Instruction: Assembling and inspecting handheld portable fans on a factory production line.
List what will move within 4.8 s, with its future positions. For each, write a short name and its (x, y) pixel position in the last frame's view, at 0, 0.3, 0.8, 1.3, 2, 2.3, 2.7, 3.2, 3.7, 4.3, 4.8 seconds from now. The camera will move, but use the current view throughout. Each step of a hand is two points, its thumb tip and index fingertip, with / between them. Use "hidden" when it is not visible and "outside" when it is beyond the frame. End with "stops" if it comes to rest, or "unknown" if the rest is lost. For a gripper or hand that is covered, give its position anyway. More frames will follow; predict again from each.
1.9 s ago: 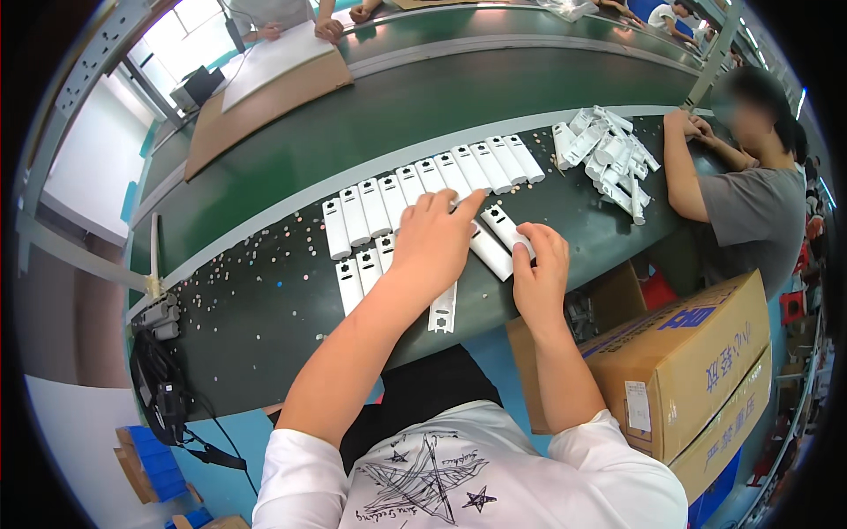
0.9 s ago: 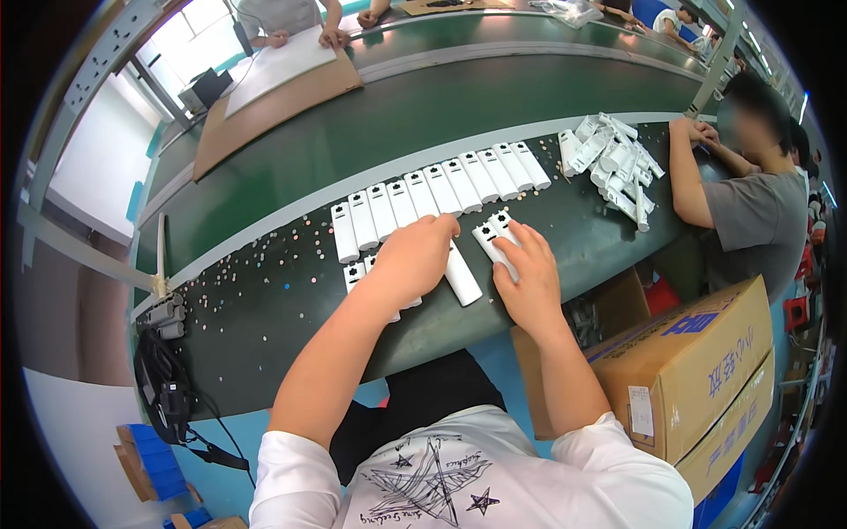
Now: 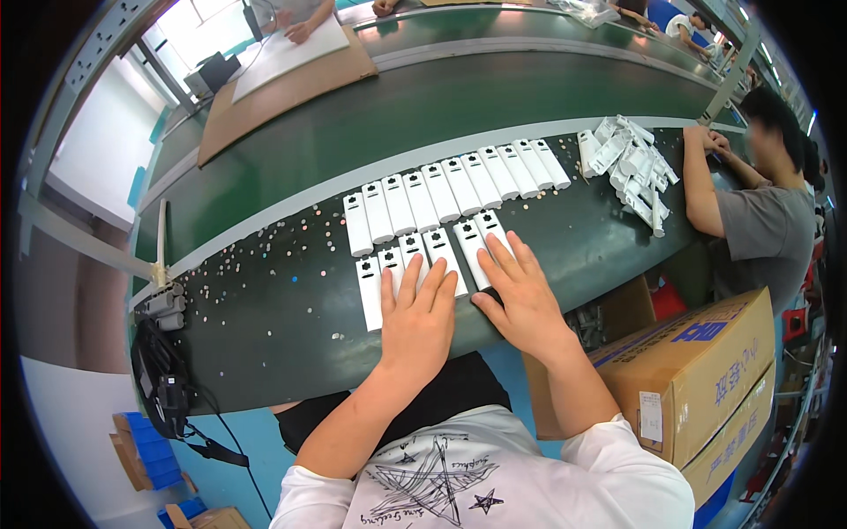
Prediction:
white plastic handle cover: hidden hidden hidden (597, 153) (523, 242) (516, 243) (516, 234) (508, 230) stops
white plastic handle cover: hidden hidden hidden hidden hidden hidden hidden hidden (624, 189) (537, 233) (533, 217)
left hand: (446, 303)/(449, 275) (450, 304)/(453, 274) (398, 338)/(397, 314) unknown
right hand: (478, 296)/(483, 252) (480, 297)/(479, 254) (556, 191)/(575, 161) (590, 172)/(589, 160) (537, 201)/(536, 184) (531, 264)/(535, 243) (537, 248)/(543, 228) (536, 234)/(537, 228) (618, 201)/(619, 195) (541, 200)/(549, 183) (541, 250)/(547, 234)

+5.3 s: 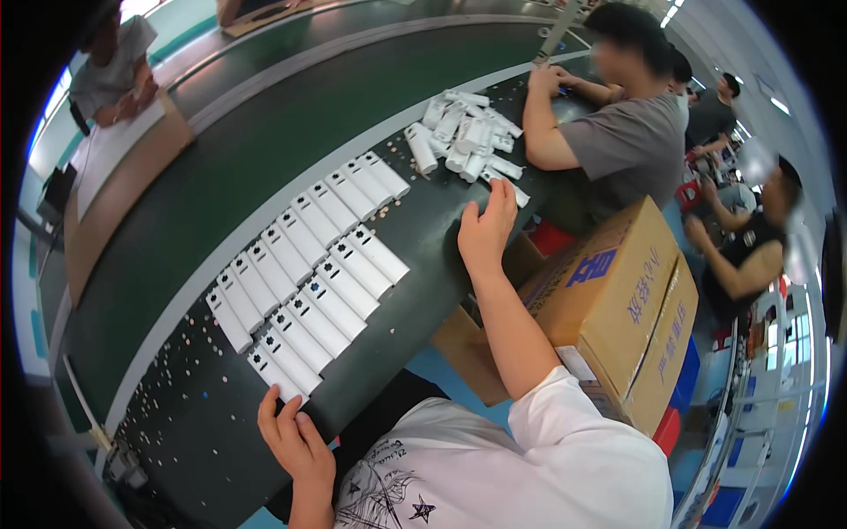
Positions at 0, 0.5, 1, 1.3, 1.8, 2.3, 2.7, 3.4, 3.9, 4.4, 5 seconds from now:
white handheld fan with blue battery: hidden hidden (431, 50) (431, 50) (431, 50) (431, 50) (431, 50) (431, 50) (431, 50) (422, 51) (404, 57)
white plastic handle cover: (503, 186) (447, 222) (423, 235) (406, 233) (389, 239) (394, 235) stops
white plastic handle cover: (421, 148) (421, 148) (421, 148) (421, 148) (421, 148) (402, 150) (421, 205) (415, 213) (413, 221) stops
left hand: (299, 419)/(297, 404) (302, 410)/(302, 396) (305, 412)/(303, 398) (305, 413)/(303, 399) (305, 413)/(302, 400) (306, 411)/(304, 398) (305, 408)/(302, 394) (323, 403)/(306, 375) (272, 358)/(237, 330) (197, 354)/(208, 349) (202, 369)/(217, 368)
right hand: (472, 205)/(494, 182) (455, 228)/(456, 221) (444, 209)/(441, 200) (424, 245)/(423, 225) (406, 243)/(405, 227) (404, 167)/(417, 154) (446, 207)/(441, 194) (441, 225)/(446, 210) (427, 243)/(432, 222) (422, 69)/(424, 66) (421, 68)/(425, 67)

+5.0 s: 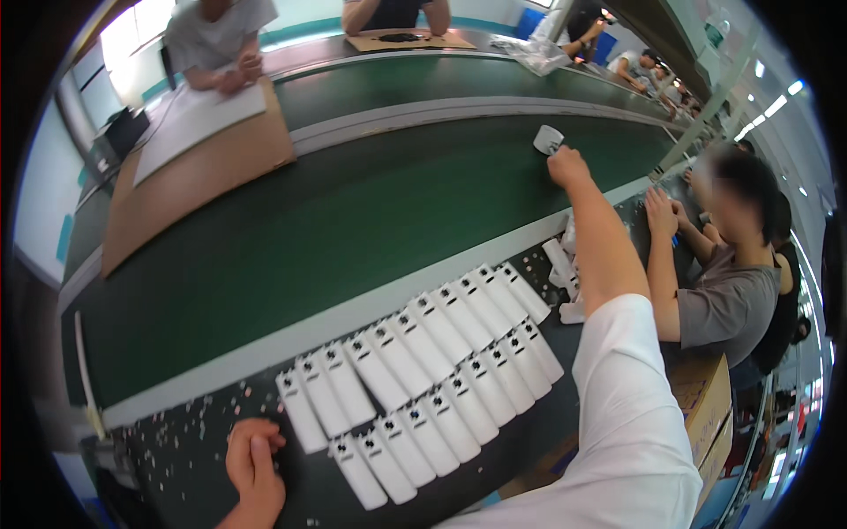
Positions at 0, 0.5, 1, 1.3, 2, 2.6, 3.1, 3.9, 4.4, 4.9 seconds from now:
white handheld fan with blue battery: (552, 144) outside outside outside outside outside outside outside outside outside
white plastic handle cover: (357, 472) (357, 472) (357, 472) (376, 517) outside outside outside outside outside outside
left hand: (256, 431)/(273, 432) (271, 507)/(283, 463) outside/(291, 507) outside/(307, 510) outside/(339, 528) outside outside outside outside outside
right hand: (559, 158)/(560, 157) (351, 473)/(332, 429) (398, 484)/(386, 469) (408, 525)/(391, 522) outside outside outside outside outside outside

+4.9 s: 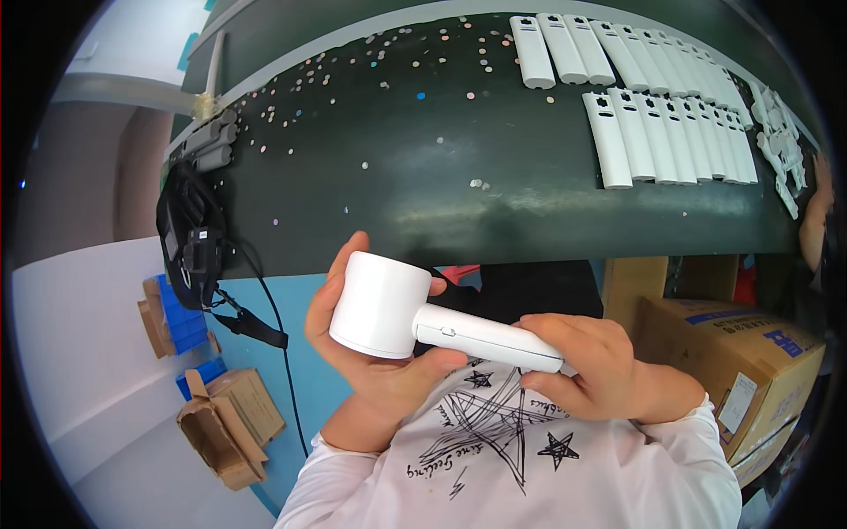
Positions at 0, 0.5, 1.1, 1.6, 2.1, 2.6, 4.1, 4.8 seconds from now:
white handheld fan with blue battery: (418, 321) (431, 333) (464, 248) (481, 249) (514, 257) (512, 261) (475, 277) (467, 297)
white plastic handle cover: (486, 348) (496, 358) (512, 292) (517, 302) (530, 316) (525, 319) (523, 311) (520, 323)
left hand: (473, 369)/(325, 269) (479, 367)/(339, 291) (435, 266)/(399, 190) (511, 316)/(389, 178) (545, 326)/(444, 192) (520, 302)/(432, 183) (495, 341)/(397, 221) (503, 335)/(405, 255)
right hand: (518, 383)/(526, 327) (525, 378)/(532, 337) (557, 291)/(507, 324) (558, 307)/(508, 311) (572, 306)/(527, 326) (563, 309)/(510, 332) (525, 326)/(542, 285) (522, 345)/(531, 299)

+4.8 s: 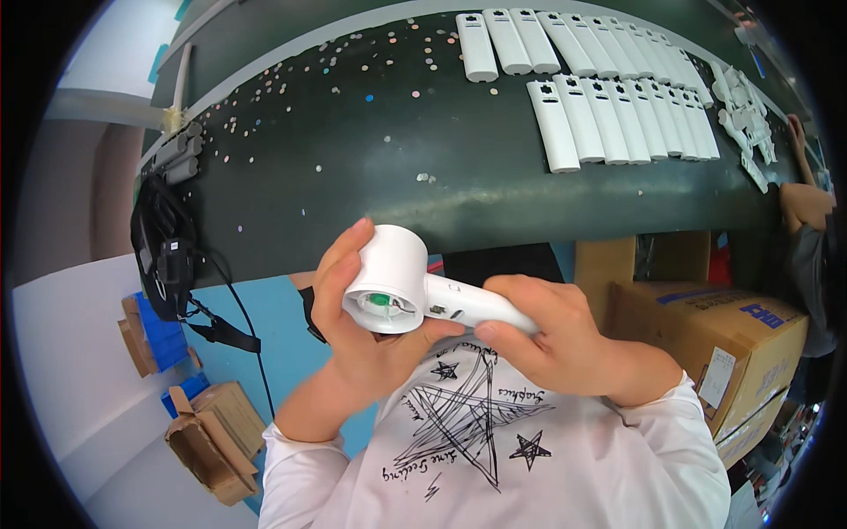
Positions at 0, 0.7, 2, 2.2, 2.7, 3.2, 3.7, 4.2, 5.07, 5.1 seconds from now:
white handheld fan with blue battery: (417, 291) (479, 266) (430, 249) (435, 228) (422, 211) (428, 213) (444, 209) (419, 223) (396, 234) (394, 240)
white plastic handle cover: (470, 312) hidden (491, 285) (491, 277) (475, 256) (483, 265) (493, 260) (469, 273) (463, 284) (463, 284)
left hand: (458, 327)/(349, 253) (502, 309)/(522, 326) (460, 287)/(363, 183) (397, 222)/(374, 139) (408, 184)/(382, 133) (431, 186)/(384, 134) (476, 271)/(396, 126) (459, 273)/(369, 147) (398, 255)/(338, 171) (387, 271)/(325, 180)
right hand: (477, 334)/(483, 290) (434, 258)/(423, 217) (490, 242)/(458, 285) (491, 224)/(457, 297) (514, 234)/(444, 290) (514, 256)/(444, 287) (524, 272)/(471, 277) (503, 270)/(454, 268) (501, 308)/(467, 278) (490, 323)/(474, 264)

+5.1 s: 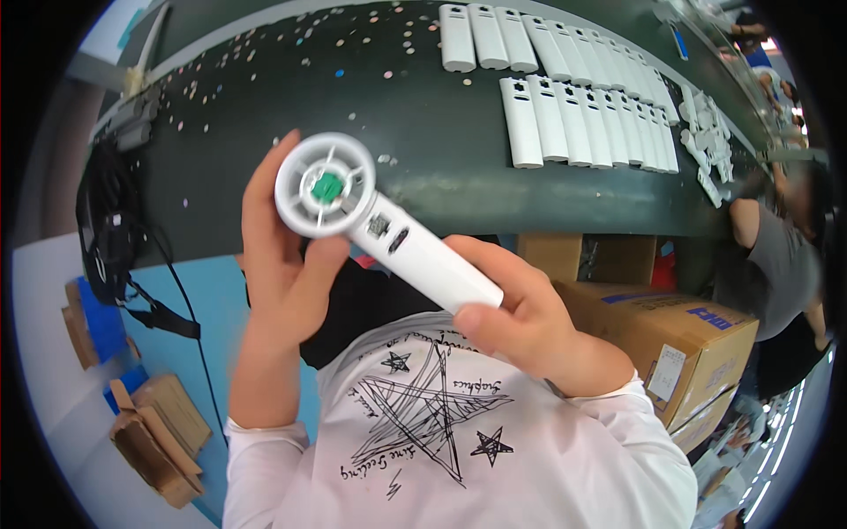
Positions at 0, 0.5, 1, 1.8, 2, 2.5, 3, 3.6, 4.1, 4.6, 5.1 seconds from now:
white handheld fan with blue battery: (357, 212) (329, 258) (313, 289) (359, 273) (360, 279) (483, 296) (383, 217) (430, 200) (425, 183) outside outside
white plastic handle cover: (427, 262) (398, 307) (387, 331) (427, 305) (428, 297) (432, 278) (435, 261) (475, 260) (476, 244) outside outside
left hand: (351, 242)/(289, 142) (362, 294)/(247, 194) (369, 346)/(211, 239) (402, 308)/(284, 234) (440, 386)/(422, 350) (474, 318)/(518, 289) (410, 291)/(354, 116) (436, 242)/(392, 113) (399, 195)/(382, 92) (384, 33)/(379, 44) (389, 38)/(384, 49)
right hand: (454, 304)/(434, 245) (434, 341)/(440, 281) (448, 396)/(441, 305) (449, 341)/(435, 273) (423, 272)/(402, 220) (405, 247)/(393, 206) (443, 285)/(413, 236) (492, 230)/(436, 278) (487, 211)/(422, 257) outside outside

